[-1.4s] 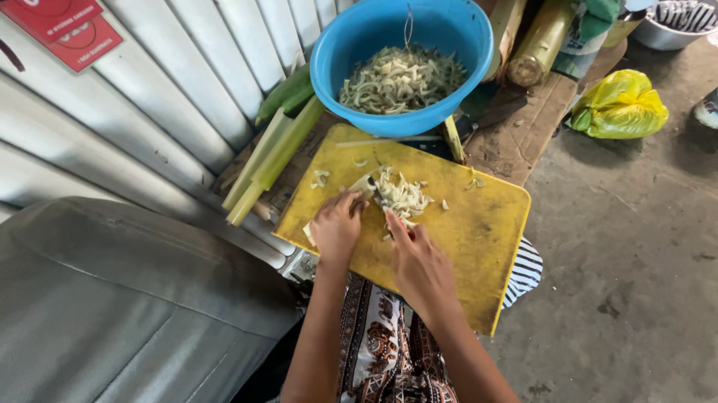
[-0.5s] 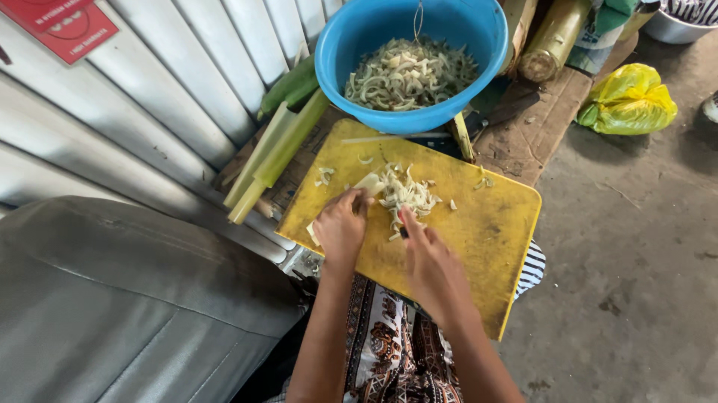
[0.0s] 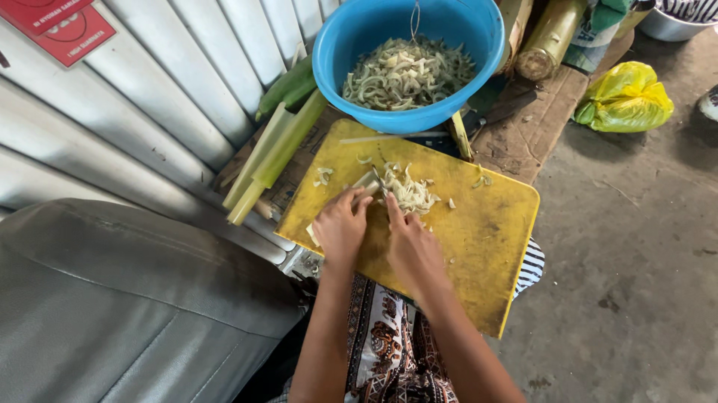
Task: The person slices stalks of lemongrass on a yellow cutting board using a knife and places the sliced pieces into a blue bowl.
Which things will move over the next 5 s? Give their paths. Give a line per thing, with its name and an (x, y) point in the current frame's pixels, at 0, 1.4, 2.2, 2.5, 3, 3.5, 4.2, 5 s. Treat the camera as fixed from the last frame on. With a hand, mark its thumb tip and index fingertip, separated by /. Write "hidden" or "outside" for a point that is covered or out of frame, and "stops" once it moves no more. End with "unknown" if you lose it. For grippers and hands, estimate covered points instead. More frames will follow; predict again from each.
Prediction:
small kitchen knife: (384, 188) (385, 194) (394, 206) (388, 197) (389, 208) (395, 210) (383, 202) (377, 186)
left hand: (368, 196)/(359, 189) (366, 189)/(354, 186) (367, 195)/(365, 182) (372, 196)/(359, 181) (367, 193)/(356, 180) (365, 188)/(350, 175) (357, 183)/(345, 180) (363, 185)/(348, 182)
right hand: (398, 231)/(391, 192) (396, 232)/(393, 188) (403, 245)/(399, 205) (403, 240)/(394, 198) (401, 249)/(398, 214) (413, 251)/(401, 210) (404, 248)/(392, 207) (397, 232)/(386, 191)

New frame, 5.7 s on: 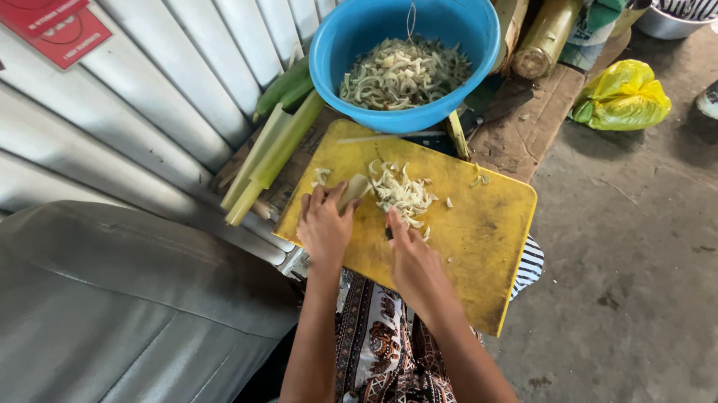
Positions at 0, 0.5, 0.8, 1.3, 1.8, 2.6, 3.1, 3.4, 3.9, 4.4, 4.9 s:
small kitchen knife: (387, 208) (375, 194) (386, 202) (374, 191) (379, 199) (385, 215) (382, 207) (390, 218) (378, 205) (371, 186) (403, 212)
pale green stalk piece: (346, 197) (346, 198) (347, 197) (348, 195) (348, 196) (352, 199) (354, 194) (349, 189) (357, 205) stops
left hand: (357, 203)/(343, 186) (359, 200)/(343, 185) (358, 200)/(343, 186) (359, 199)/(344, 184) (361, 199)/(344, 187) (363, 200)/(342, 184) (363, 194)/(349, 189) (348, 188)/(341, 177) (363, 202)/(355, 192) (372, 205)/(357, 188) (370, 202)/(355, 188)
right hand: (402, 247)/(394, 213) (390, 238)/(386, 196) (398, 236)/(395, 195) (394, 238)/(382, 194) (398, 245)/(392, 205) (408, 261)/(399, 223) (408, 256)/(393, 212) (405, 255)/(398, 217) (394, 252)/(386, 223) (386, 225)/(379, 194) (415, 243)/(407, 211)

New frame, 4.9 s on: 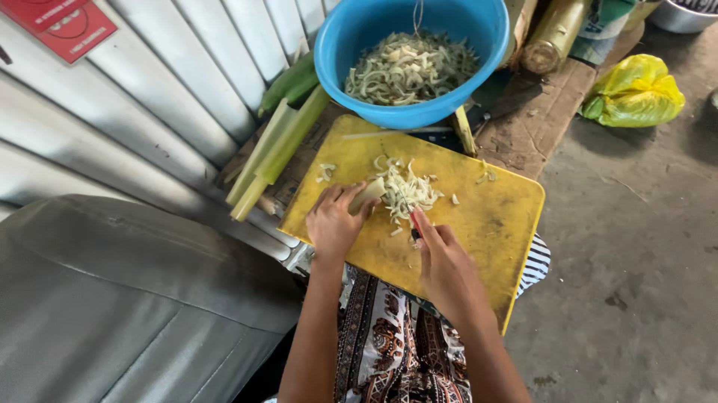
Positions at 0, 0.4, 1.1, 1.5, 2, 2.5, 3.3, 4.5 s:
small kitchen knife: (409, 210) (394, 195) (405, 213) (402, 204) (407, 216) (398, 202) (389, 194) (404, 222)
left hand: (376, 200)/(360, 186) (375, 203)/(366, 191) (388, 209)/(370, 199) (379, 203)/(371, 194) (384, 202)/(367, 198) (382, 201)/(367, 194) (377, 202)/(366, 195) (364, 188)/(353, 186)
right hand: (422, 242)/(413, 209) (403, 223)/(393, 188) (420, 247)/(412, 212) (416, 234)/(406, 198) (421, 247)/(410, 212) (417, 239)/(405, 206) (404, 229)/(395, 196) (428, 262)/(418, 228)

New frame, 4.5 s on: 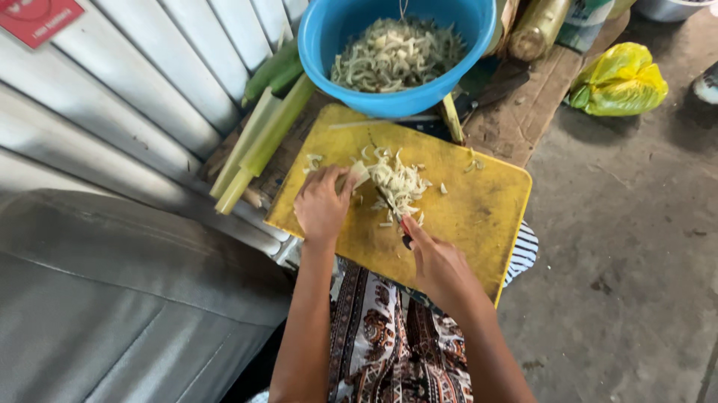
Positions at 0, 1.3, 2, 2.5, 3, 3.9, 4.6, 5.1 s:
small kitchen knife: (393, 209) (385, 198) (380, 200) (380, 190) (377, 191) (374, 178) (390, 199) (375, 175)
left hand: (353, 175)/(342, 174) (350, 191)/(342, 186) (352, 187)/(347, 187) (355, 182)/(343, 176) (353, 178)/(347, 175) (357, 178)/(347, 180) stops
right hand: (417, 248)/(407, 215) (397, 226)/(389, 194) (390, 234)/(385, 200) (399, 235)/(385, 188) (385, 225)/(384, 190) (394, 229)/(382, 178) (415, 238)/(404, 200) (394, 217)/(384, 175)

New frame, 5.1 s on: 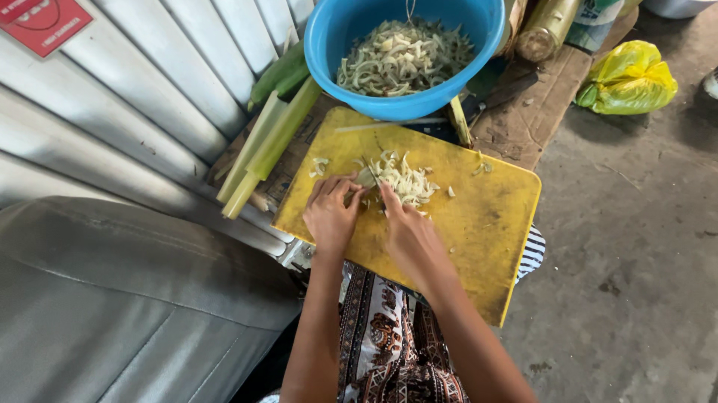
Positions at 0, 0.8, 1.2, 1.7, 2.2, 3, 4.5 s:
small kitchen knife: (378, 182) (390, 192) (372, 179) (390, 210) (394, 209) (375, 204) (381, 205)
left hand: (360, 191)/(354, 190) (366, 192)/(351, 182) (360, 191)/(352, 190) (364, 188)/(350, 189) (354, 195)/(348, 192) (355, 202)/(349, 198) (360, 201)/(344, 206)
right hand: (398, 225)/(387, 183) (416, 229)/(402, 189) (404, 220)/(380, 176) (425, 244)/(400, 207) (409, 246)/(398, 207) (395, 249)/(387, 213) (398, 245)/(391, 210)

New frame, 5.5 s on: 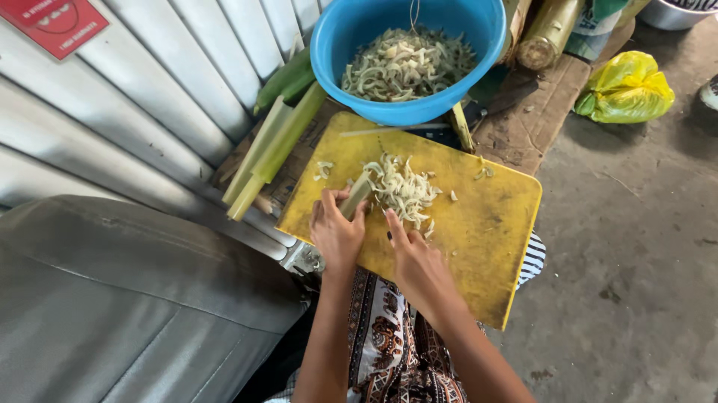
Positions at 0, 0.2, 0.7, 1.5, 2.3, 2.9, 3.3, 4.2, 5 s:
small kitchen knife: (381, 204) (379, 201) (379, 210) (390, 215) (408, 217) (389, 200) (400, 196) (400, 203) (401, 205)
left hand: (363, 203)/(343, 198) (362, 203)/(343, 198) (357, 204)/(337, 200) (358, 195)/(354, 190) (366, 197)/(350, 180) (371, 215)/(364, 203) (370, 211)/(351, 183) (371, 207)/(366, 185) (369, 207)/(364, 188)
right hand: (405, 253)/(393, 214) (396, 248)/(388, 204) (395, 254)/(387, 210) (406, 260)/(400, 223) (421, 258)/(414, 213) (412, 244)/(399, 208) (413, 225)/(406, 193) (420, 244)/(408, 212) (416, 243)/(407, 211)

